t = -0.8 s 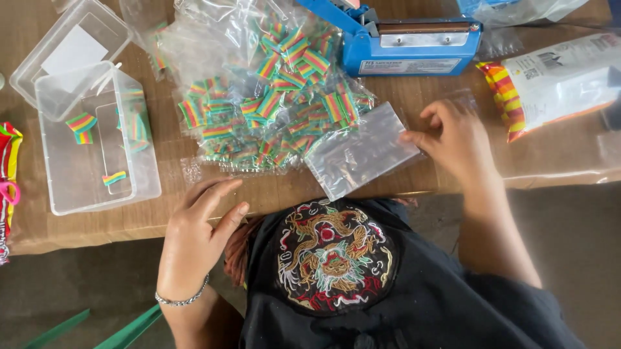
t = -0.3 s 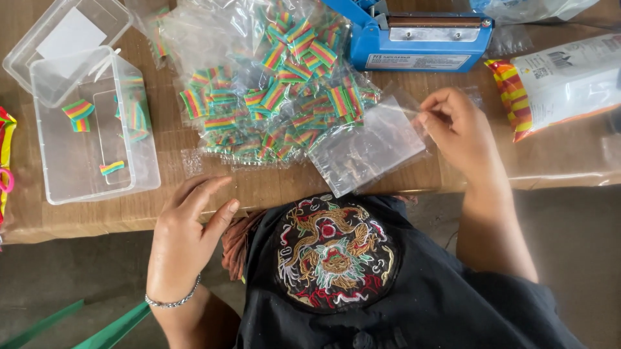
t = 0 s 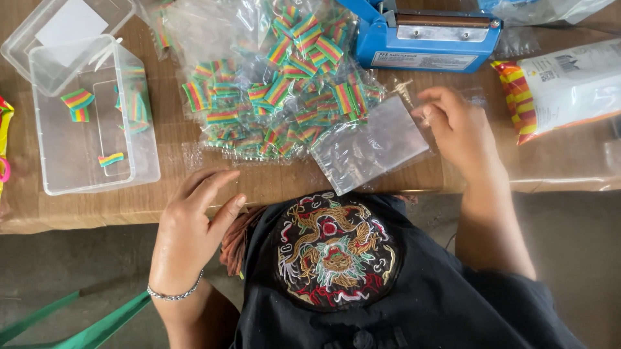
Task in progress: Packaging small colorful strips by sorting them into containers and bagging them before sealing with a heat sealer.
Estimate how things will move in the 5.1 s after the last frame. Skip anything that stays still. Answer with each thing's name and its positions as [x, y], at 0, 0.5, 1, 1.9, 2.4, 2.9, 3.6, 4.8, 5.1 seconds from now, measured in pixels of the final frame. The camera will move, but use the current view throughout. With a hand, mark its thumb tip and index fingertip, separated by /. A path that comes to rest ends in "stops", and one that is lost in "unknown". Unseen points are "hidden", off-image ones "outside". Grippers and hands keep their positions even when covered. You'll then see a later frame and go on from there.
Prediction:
small clear plastic bag: [372, 136] [376, 124] [335, 100] [292, 106] [257, 112] [240, 104] [246, 101] [254, 101] [257, 92]
rainbow striped strip: [77, 98] [77, 98] [77, 98] [77, 98] [77, 98] [79, 88] [84, 71] hidden hidden
left hand: [240, 198]/[236, 173] [237, 196]/[232, 173] [224, 193]/[219, 171] [248, 166]/[238, 147] [227, 132]/[224, 134] [80, 98]/[74, 90] [84, 92]/[77, 88] [196, 60]/[168, 49] [88, 105]/[92, 101]
right hand: [430, 109]/[421, 100] [435, 101]/[434, 99] [392, 78]/[395, 58] [279, 103]/[311, 111] [264, 116]/[279, 118] [236, 80]/[230, 82] [239, 71]/[232, 71] [243, 44]/[244, 43] [246, 34]/[248, 32]

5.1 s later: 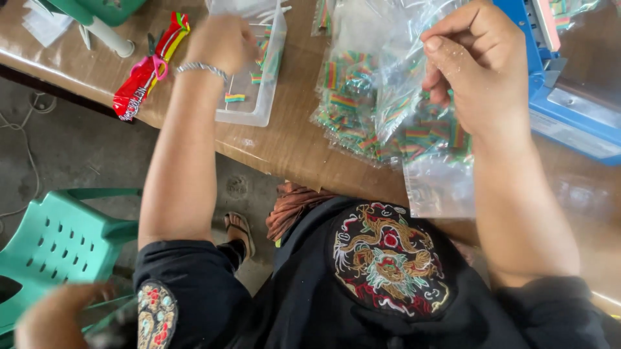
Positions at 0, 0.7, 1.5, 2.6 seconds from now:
small clear plastic bag: [403, 92] [404, 86] [387, 101] [398, 89]
rainbow striped strip: hidden [282, 69] [298, 35] [381, 98]
left hand: [249, 48]/[252, 46] [270, 81]/[270, 80] [300, 51]/[283, 49] [257, 41]/[261, 46]
right hand: [431, 39]/[432, 39] [436, 37]/[436, 34] [412, 56]/[413, 54] [430, 43]/[427, 40]

